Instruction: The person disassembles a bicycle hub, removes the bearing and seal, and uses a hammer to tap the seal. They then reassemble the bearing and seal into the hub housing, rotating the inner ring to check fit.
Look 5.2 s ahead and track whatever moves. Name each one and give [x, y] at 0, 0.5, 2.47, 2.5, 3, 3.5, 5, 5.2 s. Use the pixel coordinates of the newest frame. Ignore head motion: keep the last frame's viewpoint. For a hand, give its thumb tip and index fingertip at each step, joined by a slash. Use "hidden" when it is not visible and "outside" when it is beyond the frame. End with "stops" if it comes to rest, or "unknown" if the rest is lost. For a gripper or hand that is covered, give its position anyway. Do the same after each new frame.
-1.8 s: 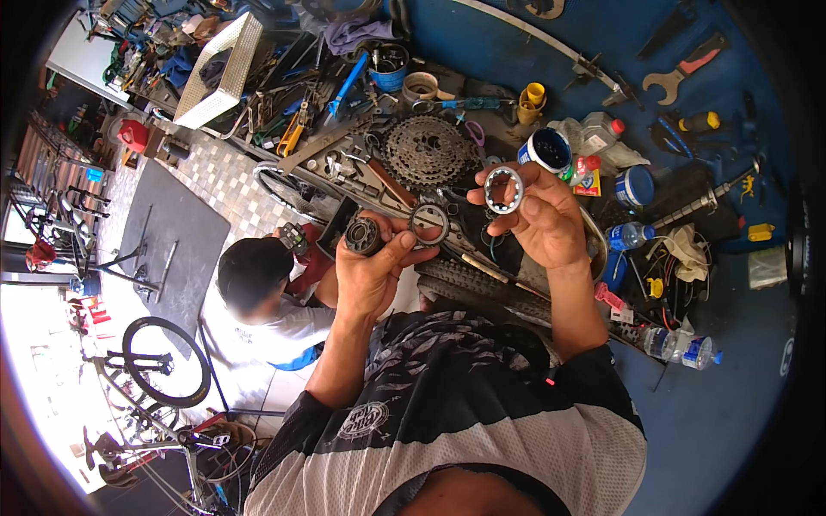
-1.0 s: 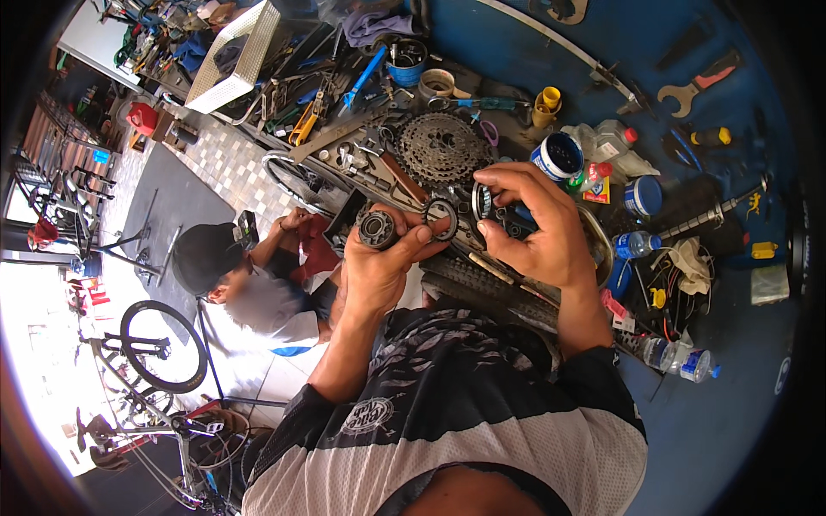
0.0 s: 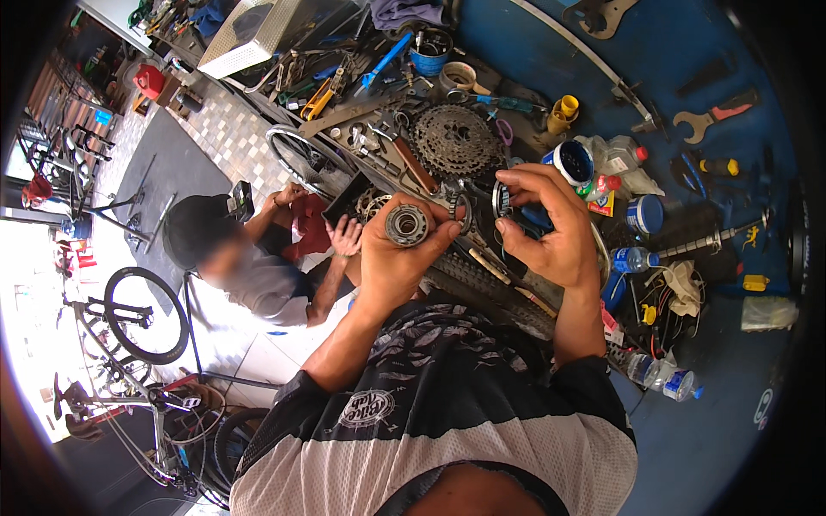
splined metal freehub body: [405, 226] [421, 234] [386, 226] [385, 224] [390, 217] [387, 213] [410, 225] [410, 226]
silver notched bearing ring: [501, 200] [503, 203] [461, 217] [461, 215] [462, 208] [460, 205] [466, 214] [464, 215]
left hand: [454, 229]/[434, 223] [462, 234]/[442, 222] [435, 234]/[415, 225] [435, 233]/[415, 224] [436, 223]/[418, 219] [433, 220]/[414, 211] [454, 224]/[440, 223] [454, 225]/[440, 223]
right hand: [506, 225]/[504, 173] [508, 227]/[503, 178] [465, 245]/[466, 196] [465, 244]/[466, 195] [477, 214]/[474, 187] [475, 208]/[474, 183] [480, 209]/[483, 202] [479, 215]/[482, 208]

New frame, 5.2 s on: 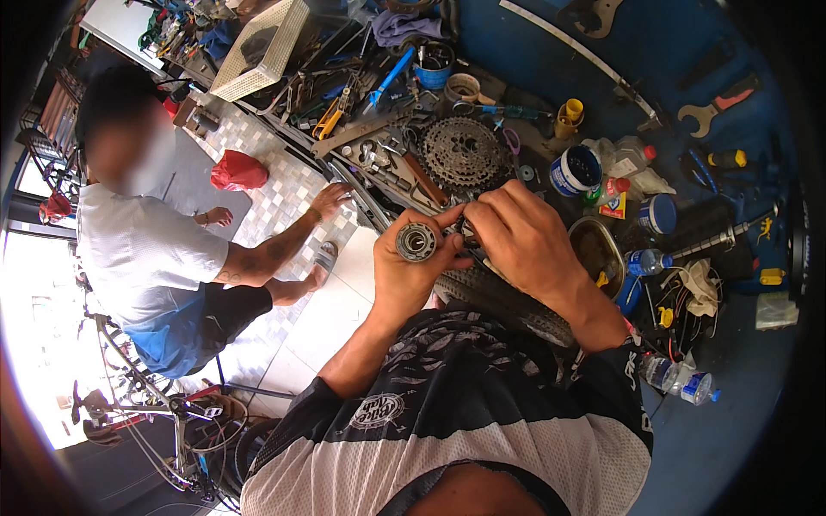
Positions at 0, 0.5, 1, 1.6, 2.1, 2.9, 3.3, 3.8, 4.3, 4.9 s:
splined metal freehub body: [414, 241] [413, 238] [405, 233] [408, 239] [396, 248] [419, 252] [430, 252] [425, 247] [410, 230] [433, 253]
silver notched bearing ring: [466, 228] [469, 227] [472, 226] [476, 231] [525, 194] [486, 219] stops
dark seal ring: [465, 228] [468, 227] [472, 226] [476, 231] [525, 194] [486, 219] stops
left hand: [457, 239]/[443, 237] [452, 236]/[438, 235] [448, 230]/[434, 226] [453, 237]/[433, 236] [443, 254]/[423, 250] [445, 249]/[431, 233] [440, 248]/[433, 225] [440, 252]/[430, 228] [443, 239]/[435, 228] [454, 269]/[453, 254]
right hand: [480, 227]/[482, 220] [482, 235]/[476, 220] [473, 247]/[475, 196] [481, 254]/[475, 202] [522, 219]/[529, 171] [478, 236]/[480, 205] [439, 295]/[439, 258] [429, 290]/[426, 252] [441, 273]/[447, 225] [446, 296]/[439, 250]

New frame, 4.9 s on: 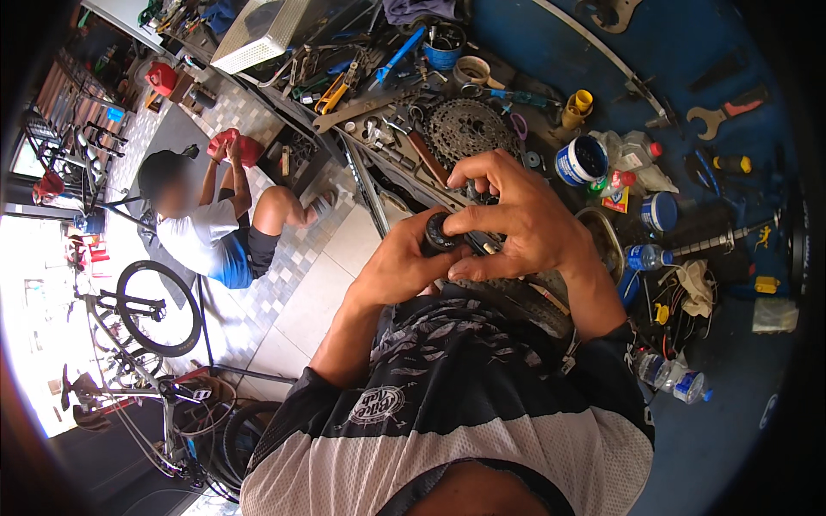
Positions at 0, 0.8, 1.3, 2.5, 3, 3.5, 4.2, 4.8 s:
splined metal freehub body: [441, 232] [434, 228] [430, 226] [456, 206] [457, 170] [466, 167] [467, 179] [455, 200]
left hand: [463, 250]/[461, 235] [462, 254]/[457, 247] [456, 256]/[453, 239] [465, 236]/[465, 187] [459, 208]/[432, 158] [477, 192]/[442, 144] [469, 209]/[436, 164] [451, 223]/[443, 175]
right hand: [456, 277]/[452, 227] [486, 277]/[480, 206] [483, 279]/[479, 208] [459, 228]/[462, 177] [476, 187]/[480, 151] [493, 171]/[478, 151] [486, 195]/[489, 163] [466, 229]/[469, 203]

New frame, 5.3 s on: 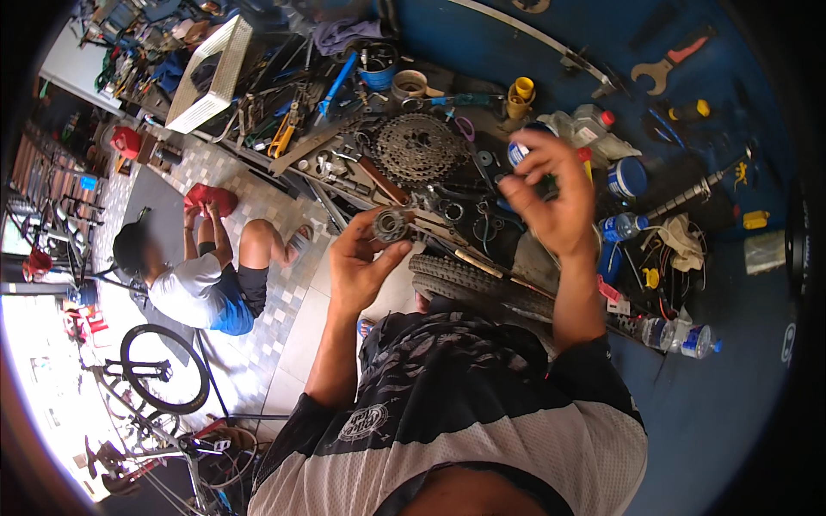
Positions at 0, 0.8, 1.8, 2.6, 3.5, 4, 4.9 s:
splined metal freehub body: [391, 224] [352, 244] [263, 275] [232, 267] [233, 276] [238, 260] [367, 273]
black-handled mallet hammer: hidden hidden hidden hidden hidden [219, 112] [563, 291]
left hand: [408, 245]/[393, 208] [369, 257]/[355, 234] [276, 281]/[263, 264] [243, 276]/[233, 258] [246, 285]/[231, 266] [249, 272]/[241, 249] [370, 293]/[376, 265]
right hand: [502, 184]/[520, 137] [530, 150]/[534, 132] [339, 177]/[340, 165] [322, 184]/[327, 170] outside [207, 156]/[227, 157] [555, 308]/[569, 298]

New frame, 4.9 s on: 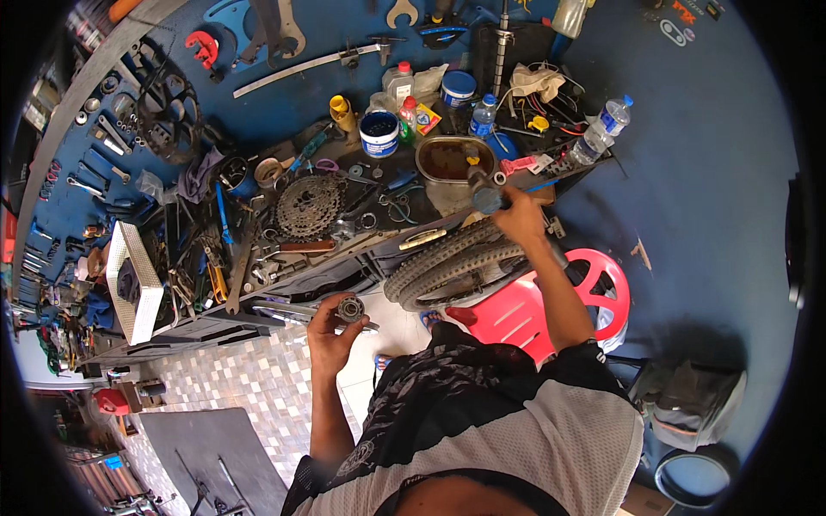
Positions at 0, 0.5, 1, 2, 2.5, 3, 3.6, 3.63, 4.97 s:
splined metal freehub body: [350, 308] [385, 299] [401, 279] [285, 405] [282, 412] [267, 378] [279, 358] stops
black-handled mallet hammer: [488, 193] [514, 148] [484, 188] [251, 339] [301, 275] [316, 247] [330, 249] [330, 249] [330, 255]
left hand: [366, 320]/[350, 297] [402, 308]/[382, 288] [416, 289]/[393, 268] [303, 412]/[280, 396] [298, 421]/[278, 403] [283, 388]/[266, 369] [295, 367]/[276, 347] stops
right hand: [495, 208]/[497, 193] [523, 163]/[516, 136] [496, 191]/[490, 177] [246, 360]/[253, 348] [300, 287]/[300, 274] [321, 259]/[321, 242] [339, 258]/[337, 238] [340, 258]/[337, 238] [307, 246]/[307, 239]

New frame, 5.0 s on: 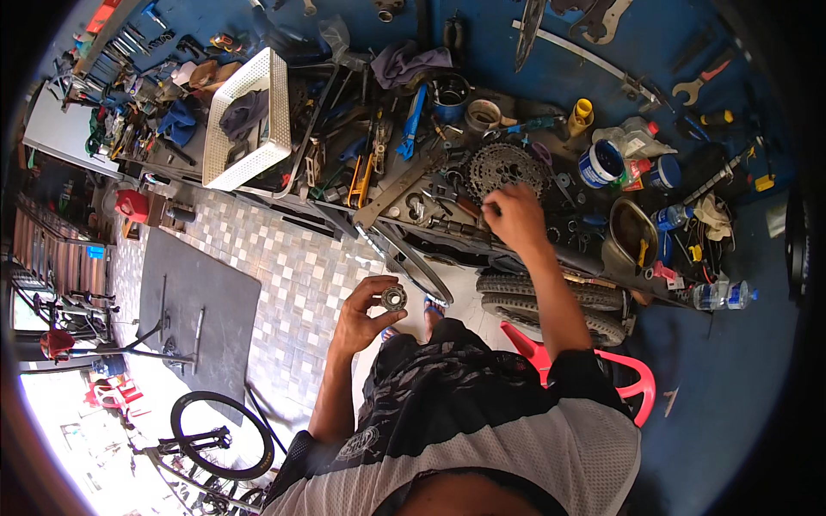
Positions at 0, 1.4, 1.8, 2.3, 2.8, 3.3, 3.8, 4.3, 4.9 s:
splined metal freehub body: [394, 298] [377, 297] [373, 299] [376, 294] [385, 290] [364, 306] [363, 254] [337, 265] [283, 347]
black-handled mallet hammer: [490, 228] [490, 228] [490, 228] [490, 228] [490, 228] [490, 228] [490, 228] [490, 228] [482, 265]
left hand: [404, 316]/[396, 288] [388, 314]/[379, 287] [384, 315]/[375, 287] [387, 311]/[378, 284] [395, 307]/[387, 281] [379, 320]/[368, 297] [367, 264]/[367, 239] [354, 269]/[338, 253] [293, 351]/[278, 343]
right hand: [484, 211]/[488, 205] [469, 208]/[470, 206] [471, 214]/[475, 209] [486, 214]/[490, 204] [500, 214]/[501, 202] [425, 141]/[427, 129] [408, 207]/[415, 189] [534, 247]/[533, 225] [472, 279]/[480, 269]

